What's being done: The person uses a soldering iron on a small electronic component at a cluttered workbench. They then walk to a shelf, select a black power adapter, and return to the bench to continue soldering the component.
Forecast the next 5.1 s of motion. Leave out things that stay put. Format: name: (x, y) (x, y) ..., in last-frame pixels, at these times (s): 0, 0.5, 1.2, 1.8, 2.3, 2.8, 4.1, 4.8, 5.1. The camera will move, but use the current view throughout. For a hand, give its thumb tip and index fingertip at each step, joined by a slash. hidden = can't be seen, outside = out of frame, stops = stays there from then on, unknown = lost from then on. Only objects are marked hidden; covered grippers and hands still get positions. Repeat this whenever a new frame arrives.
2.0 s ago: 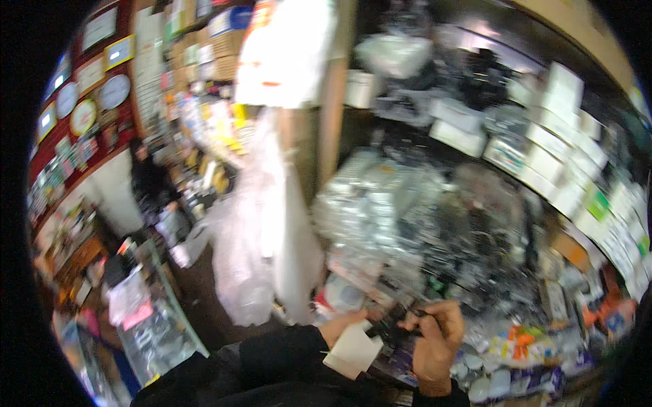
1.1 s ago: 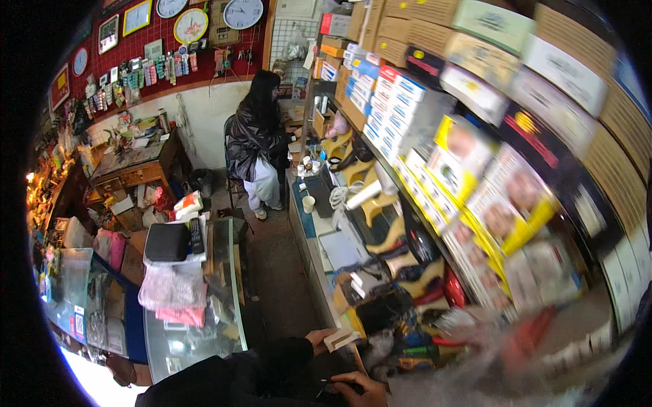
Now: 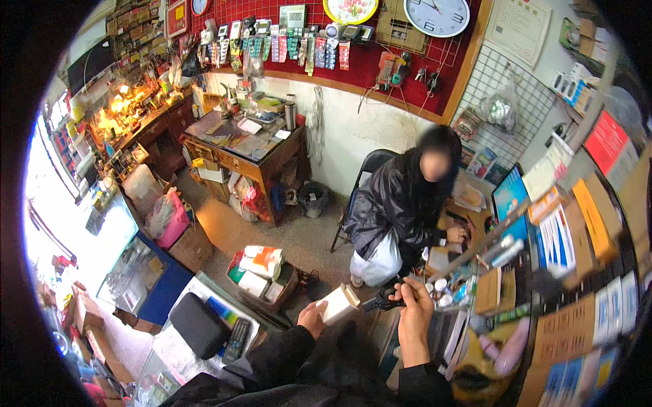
small white cardboard box: (338, 303) (309, 247) (243, 203) (190, 173) (156, 166) (144, 151) (131, 132) stops
black power adapter with cable: (381, 300) (382, 222) (284, 152) (227, 147) (188, 135) (169, 120) (135, 124) (129, 146) (125, 157)
left hand: (324, 301)/(328, 301) (299, 249)/(300, 253) (242, 206)/(244, 209) (191, 172)/(191, 178) (158, 166)/(158, 171) (145, 151)/(145, 155) (131, 129)/(135, 127) (127, 143)/(128, 151) (125, 154)/(124, 161)
right hand: (405, 285)/(403, 279) (398, 201)/(393, 199) (284, 141)/(283, 143) (224, 141)/(222, 143) (187, 129)/(187, 131) (169, 114)/(169, 116) (134, 119)/(134, 120) (132, 134)/(132, 136) (130, 142)/(130, 142)

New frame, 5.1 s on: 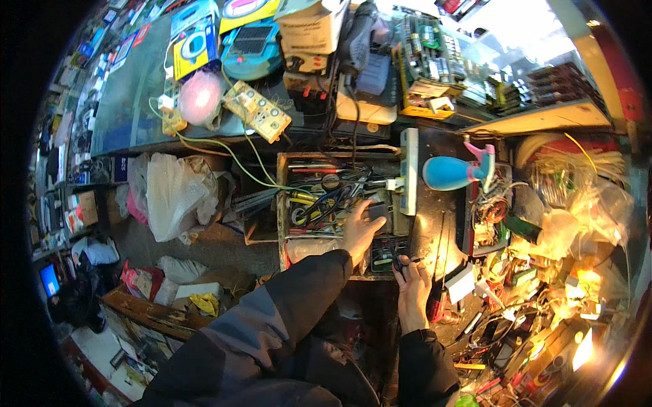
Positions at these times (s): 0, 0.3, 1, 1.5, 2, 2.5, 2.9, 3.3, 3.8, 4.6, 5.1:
black power adapter with cable: (378, 213) (386, 207) (392, 206) stops
red and black cordless screwdriver: (439, 309) (439, 309) (439, 309) (439, 309) (430, 314) (450, 335) (438, 341) (438, 328) (434, 325) (437, 308) (440, 341)
left hand: (385, 220)/(376, 201) (392, 212)/(384, 193) (386, 213)/(377, 202) (411, 255)/(408, 249) (405, 255)/(402, 253) stops
right hand: (413, 263)/(413, 263) (413, 257)/(411, 259) (411, 259)/(412, 254) (427, 295)/(435, 286) (423, 316)/(440, 305) (459, 352)/(462, 331) (449, 352)/(445, 329) (441, 343)/(447, 327) (416, 340)/(439, 329) (455, 329)/(441, 314) (462, 341)/(453, 320)

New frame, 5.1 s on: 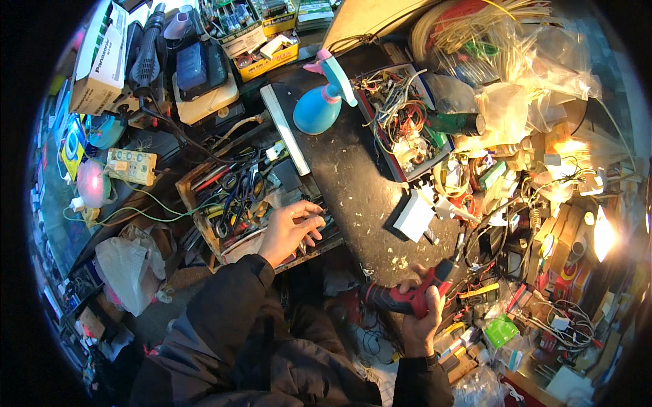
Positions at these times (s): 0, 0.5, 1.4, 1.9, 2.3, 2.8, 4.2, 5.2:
red and black cordless screwdriver: (411, 296) (374, 276) (347, 178) (343, 174) (339, 170) (338, 171) (345, 165) (340, 165)
left hand: (321, 218)/(321, 214) (318, 222)/(320, 218) (325, 208)/(326, 200) (324, 209)/(324, 200) (319, 198)/(318, 192) (320, 195)/(317, 190) (331, 191)/(325, 193) (332, 191)/(327, 195)
right hand: (435, 288)/(418, 265) (370, 279)/(381, 251) (346, 161)/(349, 161) (347, 152)/(343, 150) (336, 158)/(344, 150) (332, 158)/(345, 146) (353, 157)/(359, 152) (349, 162)/(351, 163)

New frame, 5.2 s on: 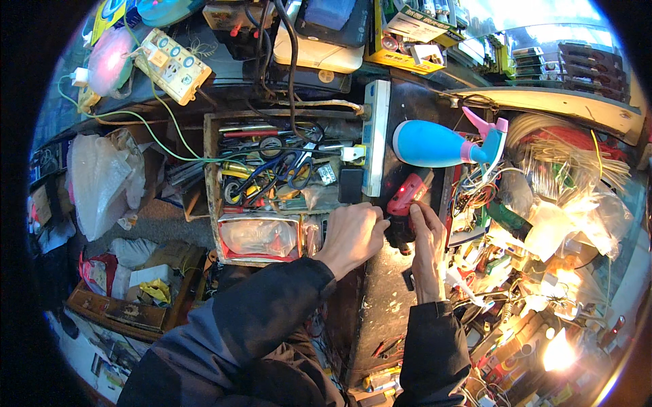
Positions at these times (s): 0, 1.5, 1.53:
right hand: (415, 206)/(410, 203) (432, 195)/(419, 199) (431, 195)/(419, 200)

